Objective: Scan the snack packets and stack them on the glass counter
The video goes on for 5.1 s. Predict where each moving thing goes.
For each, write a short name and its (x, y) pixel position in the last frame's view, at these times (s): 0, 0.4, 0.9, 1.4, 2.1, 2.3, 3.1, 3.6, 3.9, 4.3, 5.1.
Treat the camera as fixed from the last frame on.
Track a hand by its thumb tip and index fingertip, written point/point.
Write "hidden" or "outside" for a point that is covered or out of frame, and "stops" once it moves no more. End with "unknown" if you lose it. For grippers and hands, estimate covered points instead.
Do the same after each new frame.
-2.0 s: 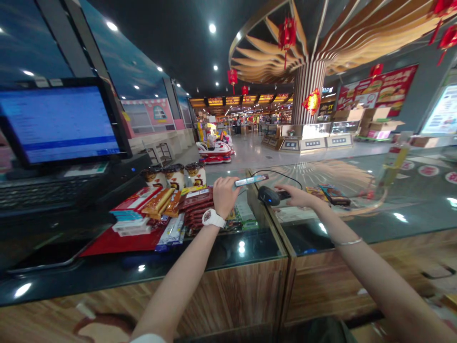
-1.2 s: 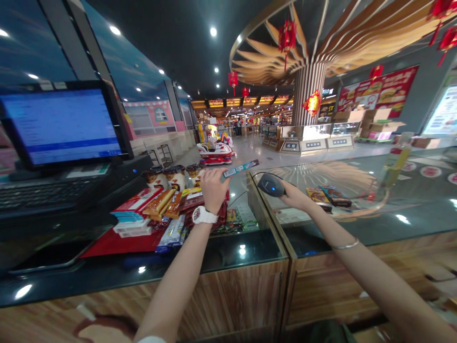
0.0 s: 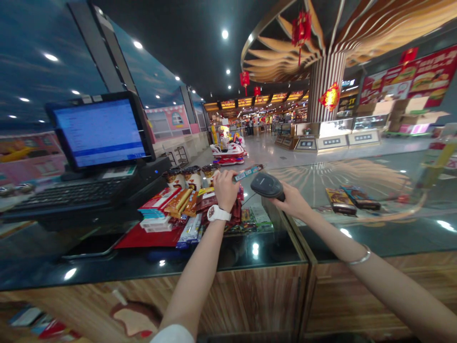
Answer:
black handheld barcode scanner: (270, 188) (273, 185) (286, 193) (287, 198) stops
blue chocolate snack box: (247, 172) (247, 173) (253, 175) (257, 177) (247, 198) (238, 212) (223, 242) (222, 244) (222, 242) (216, 232) (216, 232)
left hand: (237, 179)/(238, 177) (237, 179)/(238, 177) (241, 179)/(243, 176) (244, 181)/(246, 178) (233, 201)/(237, 194) (221, 219)/(226, 208) (206, 253)/(209, 240) (204, 262)/(209, 242) (205, 262)/(208, 241) (208, 260)/(209, 241) (280, 229)/(285, 218)
right hand: (270, 198)/(266, 191) (275, 197)/(270, 182) (294, 200)/(283, 191) (295, 202)/(284, 195) (270, 203)/(264, 195) (261, 217)/(254, 209) (243, 246)/(237, 241) (242, 250)/(237, 243) (239, 251)/(234, 242) (240, 251)/(233, 239) (304, 221)/(296, 204)

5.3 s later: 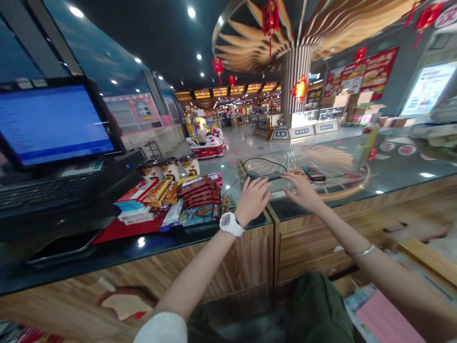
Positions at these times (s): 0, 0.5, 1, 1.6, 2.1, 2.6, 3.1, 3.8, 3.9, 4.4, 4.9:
yellow chocolate snack box: (298, 173) (298, 173) (296, 175) (302, 171) (270, 158) (238, 164) (241, 165) (245, 162) (245, 162) (246, 158) (244, 163)
left hand: (269, 193)/(273, 186) (294, 184)/(298, 174) (291, 186)/(297, 178) (288, 181)/(297, 171) (250, 169)/(256, 152) (226, 171)/(227, 155) (231, 173)/(231, 160) (235, 171)/(234, 155) (235, 170)/(234, 156) (236, 169)/(236, 156) (235, 168)/(237, 164)
right hand: (285, 189)/(280, 177) (298, 184)/(297, 171) (296, 186)/(298, 175) (303, 181)/(303, 173) (279, 172)/(276, 162) (251, 174)/(244, 166) (252, 174)/(246, 161) (255, 168)/(250, 157) stops

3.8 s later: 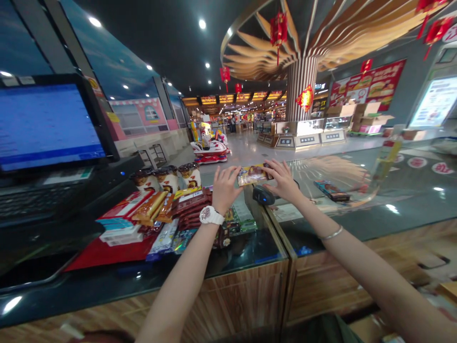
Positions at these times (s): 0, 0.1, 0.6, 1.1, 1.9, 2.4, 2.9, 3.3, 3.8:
black handheld barcode scanner: (266, 196) (266, 196) (266, 196) (266, 196) (269, 196) (267, 196) (270, 186) (273, 176) (271, 178)
yellow chocolate snack box: (255, 175) (254, 175) (256, 171) (253, 177) (246, 172) (242, 170) (236, 169) (237, 170) (234, 167)
left hand: (243, 185)/(243, 168) (243, 185)/(242, 168) (244, 183)/(245, 169) (242, 183)/(246, 177) (232, 177)/(235, 172) (230, 176)/(232, 171) (226, 175)/(227, 170) stops
right hand: (266, 183)/(260, 169) (268, 181)/(260, 171) (270, 178)/(263, 172) (267, 180)/(261, 172) (280, 196)/(272, 189) (276, 203)/(264, 195) unknown

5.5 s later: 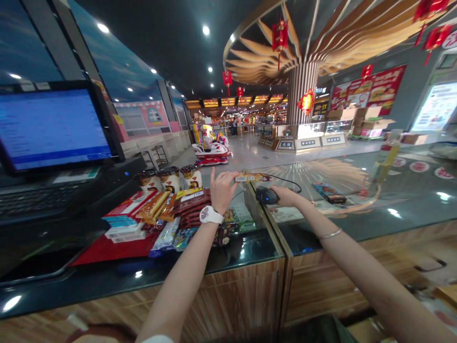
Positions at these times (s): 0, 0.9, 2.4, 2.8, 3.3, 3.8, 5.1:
yellow chocolate snack box: (251, 177) (245, 189) (202, 236) (203, 236) (203, 236) (194, 231) (194, 231)
left hand: (236, 180)/(240, 175) (231, 194)/(234, 186) (179, 252)/(186, 240) (178, 254)/(186, 240) (185, 251)/(185, 233) (255, 227)/(259, 211) (320, 202)/(325, 192)

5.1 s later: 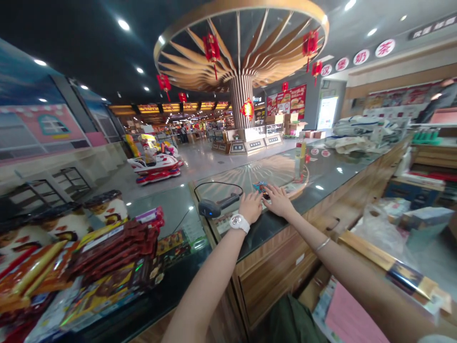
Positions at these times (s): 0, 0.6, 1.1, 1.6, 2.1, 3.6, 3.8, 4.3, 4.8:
blue chocolate snack box: (263, 191) (265, 192) (260, 188) (225, 191) (188, 193) (190, 197) (189, 197) stops
left hand: (260, 204)/(263, 194) (260, 204)/(262, 193) (254, 206)/(257, 190) (212, 205)/(214, 196) (176, 202)/(176, 199) (179, 205)/(180, 197) (179, 205)/(181, 198) (174, 203)/(175, 196) (175, 203)/(176, 197)
right hand: (264, 200)/(263, 188) (267, 199)/(267, 196) (265, 199)/(262, 194) (236, 203)/(233, 199) (204, 202)/(198, 195) (205, 197)/(202, 192) (206, 196)/(201, 191) (231, 195)/(223, 186) (228, 215)/(216, 202)

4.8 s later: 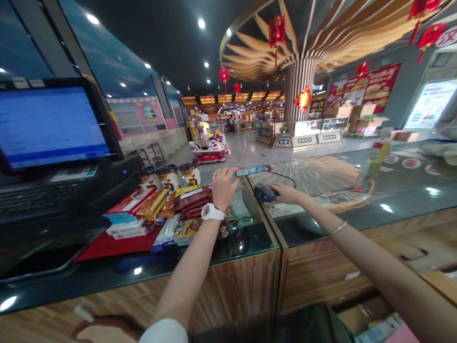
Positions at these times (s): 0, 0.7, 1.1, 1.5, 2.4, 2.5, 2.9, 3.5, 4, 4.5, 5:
blue chocolate snack box: (252, 171) (251, 171) (248, 170) (235, 165) (237, 172) (237, 172) (238, 171) (238, 171) (240, 171) (243, 173) (243, 174)
left hand: (238, 177)/(240, 172) (237, 176)/(239, 172) (234, 175)/(236, 170) (223, 175)/(227, 170) (225, 178)/(227, 175) (225, 178)/(227, 175) (225, 178)/(228, 175) (226, 177)/(228, 174) (228, 177)/(229, 175) stops
right hand: (276, 200)/(266, 186) (277, 202)/(269, 193) (274, 205)/(266, 193) (268, 194)/(269, 191) (266, 199)/(266, 188) (266, 199)/(266, 189) (267, 199)/(266, 189) (277, 203)/(266, 190) (276, 204)/(265, 191) (273, 188)/(271, 171) (253, 177)/(254, 167)

